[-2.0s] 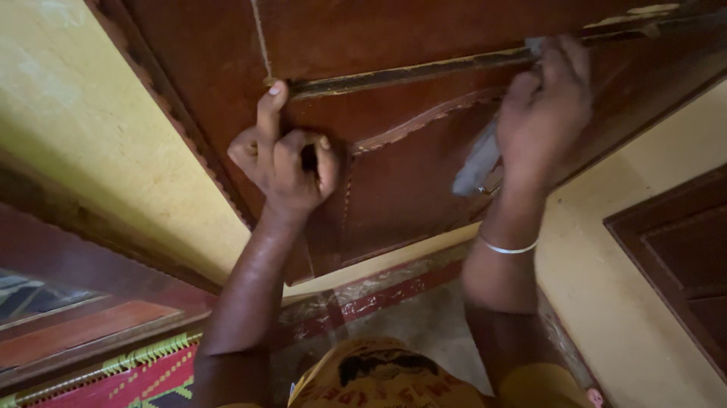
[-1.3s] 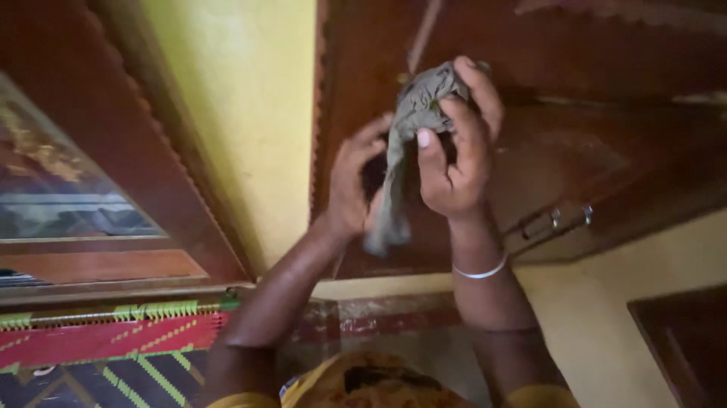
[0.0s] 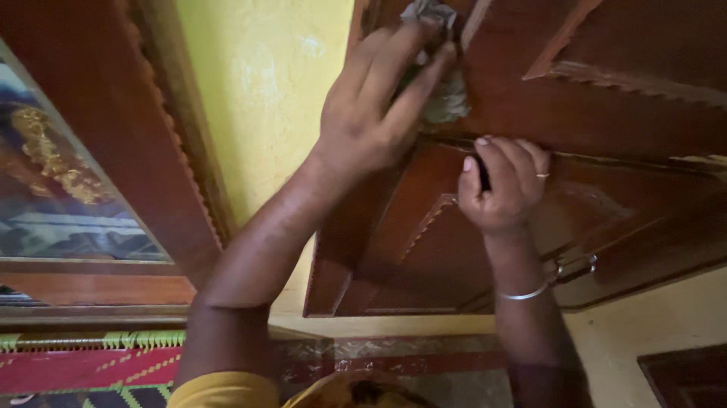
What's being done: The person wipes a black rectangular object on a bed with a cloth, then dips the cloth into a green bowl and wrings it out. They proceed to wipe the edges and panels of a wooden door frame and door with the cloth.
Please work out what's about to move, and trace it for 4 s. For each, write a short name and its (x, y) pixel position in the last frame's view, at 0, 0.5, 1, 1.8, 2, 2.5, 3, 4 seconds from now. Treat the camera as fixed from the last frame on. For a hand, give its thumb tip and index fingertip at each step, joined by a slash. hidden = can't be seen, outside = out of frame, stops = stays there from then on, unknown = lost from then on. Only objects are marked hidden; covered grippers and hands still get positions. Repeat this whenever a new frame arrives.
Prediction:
grey cloth: (437, 62) (421, 93) (456, 92) (448, 50) (426, 105) (436, 16) (405, 121) hidden
left hand: (412, 79)/(443, 41) (412, 130)/(419, 118) (414, 114)/(425, 85) (428, 93)/(435, 55) (414, 138)/(419, 107) (410, 25)/outside (392, 146)/(395, 123) outside
right hand: (470, 157)/(477, 144) (472, 159)/(479, 141) (475, 160)/(483, 143) (475, 161)/(481, 143) (475, 161)/(483, 142) (475, 160)/(481, 143) (475, 161)/(482, 143) (484, 159)/(491, 140)

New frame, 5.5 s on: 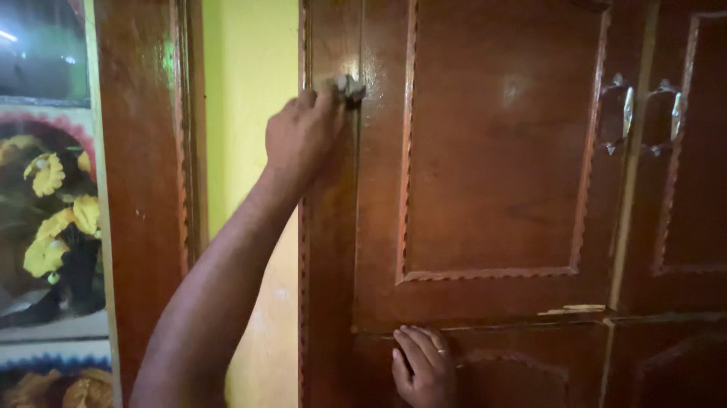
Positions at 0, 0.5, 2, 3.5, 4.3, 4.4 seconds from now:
grey cloth: (348, 90) (347, 146) (403, 389) (447, 356) (458, 353) (451, 355)
left hand: (342, 113)/(328, 91) (348, 166)/(335, 149) outside (349, 392)/(349, 367) (366, 391)/(362, 370) (368, 388)/(364, 370)
right hand: (398, 351)/(400, 332) (396, 351)/(398, 333) outside/(398, 396) (440, 355)/(454, 336) (451, 348)/(459, 333) (443, 354)/(451, 337)

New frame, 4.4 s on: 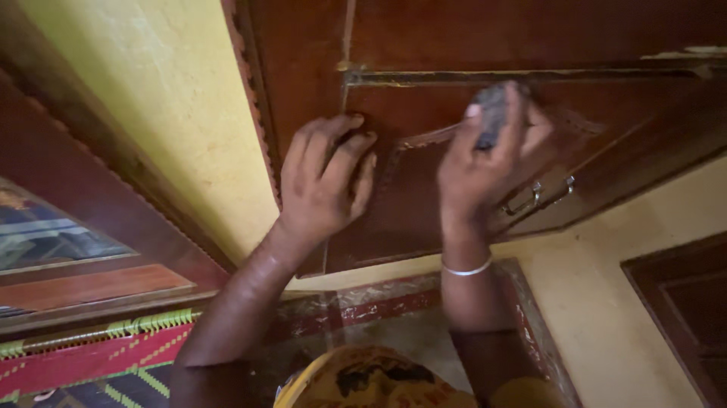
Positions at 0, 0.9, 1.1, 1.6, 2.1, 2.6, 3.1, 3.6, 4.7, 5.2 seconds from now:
grey cloth: (494, 110) (445, 127) (444, 127) (443, 130) (446, 125) (409, 124) (406, 113) (417, 106) (481, 115) (410, 140)
left hand: (368, 155)/(366, 133) (442, 406)/(451, 395) (429, 392)/(435, 386) (414, 344)/(412, 342) (398, 319)/(392, 323) (373, 199)/(361, 182) (371, 178)/(367, 159) (373, 177)/(371, 162) (368, 190)/(370, 176) (369, 196)/(371, 178)
right hand: (481, 107)/(505, 84) (433, 128)/(462, 102) (431, 126)/(459, 104) (431, 133)/(461, 111) (431, 132)/(457, 105) (394, 134)/(409, 108) (393, 126)/(412, 110) (405, 110)/(426, 93) (474, 113)/(493, 98) (398, 148)/(416, 131)

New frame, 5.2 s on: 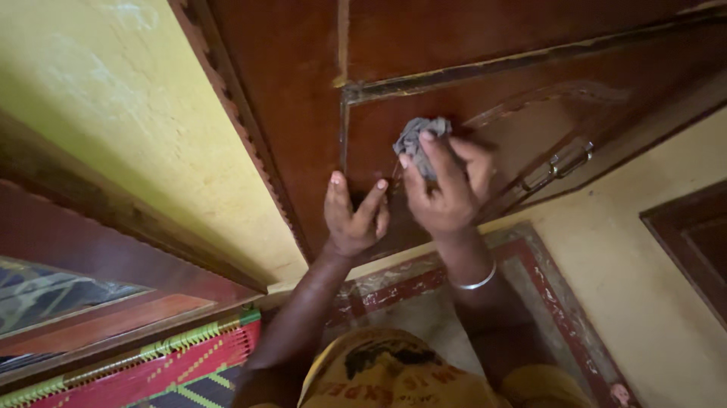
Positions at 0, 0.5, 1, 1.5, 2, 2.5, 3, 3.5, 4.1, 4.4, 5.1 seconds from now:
grey cloth: (420, 143) (609, 82) (659, 75) (603, 80) (639, 91) (645, 91) (609, 80) (632, 85) (640, 91) (629, 88) (476, 112)
left hand: (380, 198)/(380, 181) (384, 194)/(376, 180) (399, 190)/(373, 182) (399, 193)/(369, 184) stops
right hand: (407, 152)/(426, 133) (597, 75)/(625, 54) (643, 76)/(675, 56) (588, 93)/(620, 71) (628, 88)/(649, 75) (630, 89)/(644, 80) (595, 83)/(617, 75) (617, 83)/(635, 76) (627, 88)/(637, 80) (615, 85)/(621, 80) (470, 129)/(465, 136)

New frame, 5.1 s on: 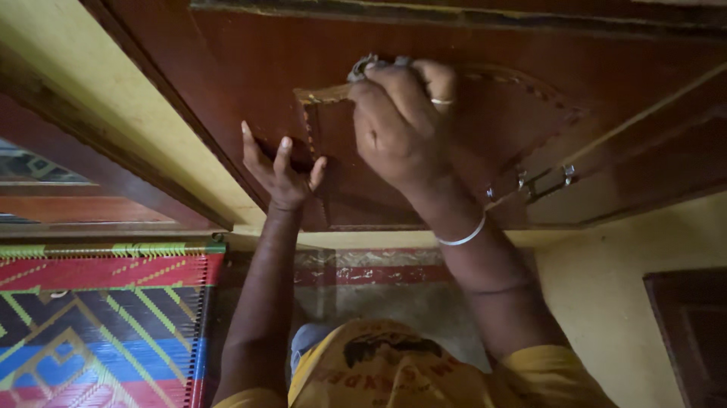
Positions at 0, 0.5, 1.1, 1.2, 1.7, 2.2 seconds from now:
grey cloth: (373, 68) (497, 67) (302, 78) (290, 78) (406, 64) (305, 79)
right hand: (366, 88)/(353, 92) (489, 60)/(477, 62) (300, 103)/(292, 102) (279, 98)/(274, 100) (396, 82)/(388, 83) (297, 97)/(287, 101)

